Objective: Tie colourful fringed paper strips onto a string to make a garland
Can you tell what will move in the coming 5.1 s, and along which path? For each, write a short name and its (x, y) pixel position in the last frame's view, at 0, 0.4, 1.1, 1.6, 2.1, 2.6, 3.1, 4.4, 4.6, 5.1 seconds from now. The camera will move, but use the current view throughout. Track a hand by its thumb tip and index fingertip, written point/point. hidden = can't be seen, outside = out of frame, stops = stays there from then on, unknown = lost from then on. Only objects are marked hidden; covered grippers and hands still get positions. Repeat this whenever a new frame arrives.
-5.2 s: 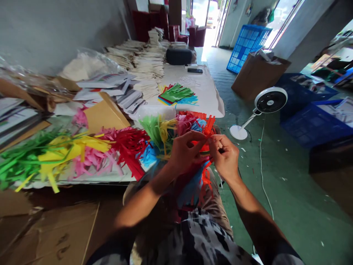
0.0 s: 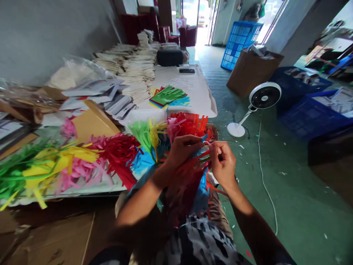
orange paper tassel: (185, 172) (185, 175) (183, 176) (182, 178) (182, 178) (184, 182) hidden (181, 185) stops
light blue paper tassel: (190, 152) (192, 154) (190, 155) (191, 154) (191, 156) (192, 159) (187, 161) (176, 166) stops
left hand: (206, 145)/(204, 141) (208, 149)/(205, 146) (199, 146)/(198, 145) (201, 145)/(199, 144) (203, 147)/(201, 142) (206, 150)/(203, 147) (208, 153)/(207, 155) (175, 143)/(175, 143) (178, 143)/(177, 145) (168, 102)/(172, 103)
right hand: (213, 147)/(210, 150) (210, 145)/(210, 148) (205, 146)/(205, 150) (203, 145)/(206, 152) (205, 148)/(207, 155) (207, 149)/(205, 146) (211, 148)/(210, 150) (208, 149)/(208, 152) stops

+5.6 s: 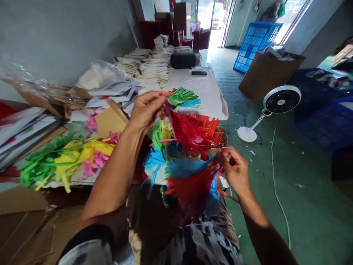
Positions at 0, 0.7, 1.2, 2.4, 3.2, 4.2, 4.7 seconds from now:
red paper tassel: (186, 130) (190, 149) (194, 155) (192, 165) (194, 165) (195, 165) (194, 148)
pink paper tassel: (182, 130) (182, 130) (182, 130) (182, 130) (182, 130) (182, 130) (178, 147)
left hand: (164, 93)/(166, 95) (199, 137)/(197, 136) (211, 145)/(209, 143) (206, 144)/(206, 144) (210, 148)/(209, 146) (213, 144)/(210, 142) (179, 149)/(185, 150)
right hand: (219, 153)/(218, 156) (210, 153)/(211, 155) (211, 149)/(213, 151) (212, 145)/(211, 150) (211, 146)/(213, 154) (212, 146)/(211, 149) (214, 148)/(213, 152)

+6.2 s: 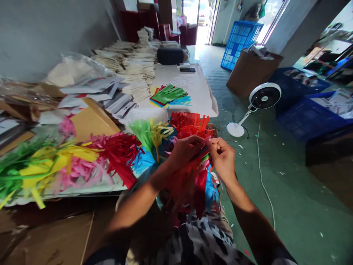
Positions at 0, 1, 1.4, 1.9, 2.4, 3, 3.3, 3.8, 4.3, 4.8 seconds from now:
light blue paper tassel: hidden hidden hidden (185, 167) (182, 167) (179, 168) (177, 169) stops
pink paper tassel: (191, 152) (189, 152) (189, 152) (190, 152) (190, 154) (183, 152) (182, 155) (178, 153) (178, 155) (181, 155)
yellow paper tassel: (158, 132) (158, 132) (158, 132) (158, 132) (158, 132) (158, 132) (158, 132) (158, 132) (171, 141) (179, 143)
left hand: (205, 145)/(204, 145) (200, 141)/(198, 142) (201, 144)/(199, 146) (203, 145)/(201, 142) (198, 139)/(197, 142) (200, 141)/(197, 140) (179, 136)/(181, 140) (162, 152)/(160, 157) (182, 135)/(177, 134) (193, 141)/(193, 141)
right hand: (208, 141)/(207, 146) (204, 143)/(204, 151) (200, 145)/(207, 156) (203, 149)/(210, 159) (201, 148)/(205, 154) (199, 146)/(199, 149) (204, 145)/(203, 147) (204, 138)/(205, 140) (200, 136)/(200, 144) (195, 139)/(194, 139)

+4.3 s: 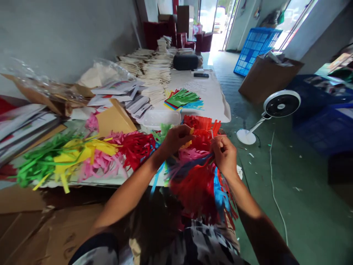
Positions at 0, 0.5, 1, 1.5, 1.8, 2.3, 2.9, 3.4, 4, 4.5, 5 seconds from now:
pink paper tassel: (190, 157) (193, 157) (191, 158) (192, 158) (192, 159) (193, 160) (192, 161) (191, 160) (194, 161) (198, 159) (200, 158)
yellow paper tassel: (185, 143) (192, 145) (190, 145) (192, 145) (192, 145) (194, 146) (191, 147) (191, 145) (195, 148) (202, 149) (203, 148)
light green paper tassel: (164, 133) (164, 133) (164, 133) (164, 133) (164, 133) (164, 133) (164, 133) (161, 141) (183, 144) (180, 143) (179, 144)
left hand: (195, 138)/(190, 137) (205, 144)/(205, 145) (203, 140)/(201, 141) (203, 138)/(198, 138) (202, 141)/(200, 142) (208, 144)/(204, 140) (182, 146)/(186, 148) (167, 148)/(168, 147) (192, 129)/(194, 134) (207, 139)/(210, 138) (208, 140)/(210, 142)
right hand: (214, 140)/(213, 148) (208, 142)/(207, 142) (208, 142)/(206, 144) (208, 143)/(208, 148) (207, 142)/(208, 148) (211, 142)/(206, 142) (217, 141)/(215, 146) (215, 142)/(214, 145) (211, 141)/(210, 146) stops

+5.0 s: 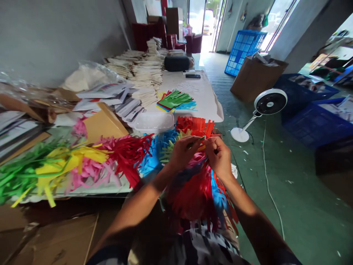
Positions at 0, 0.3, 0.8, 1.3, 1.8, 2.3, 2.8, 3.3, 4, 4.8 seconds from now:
left hand: (202, 141)/(204, 142) (203, 142)/(204, 142) (200, 143)/(204, 141) (200, 144)/(205, 142) (198, 141)/(202, 140) (200, 144)/(205, 141) (199, 141)/(199, 142) (199, 140)/(198, 138) (198, 140)/(196, 144) (200, 137)/(200, 138)
right hand: (207, 142)/(206, 148) (206, 140)/(205, 147) (204, 142)/(204, 148) (204, 141)/(203, 146) (203, 144)/(205, 149) (203, 143)/(204, 148) (202, 144)/(204, 149) (201, 143)/(201, 147) (201, 144)/(201, 149) (201, 142)/(201, 139)

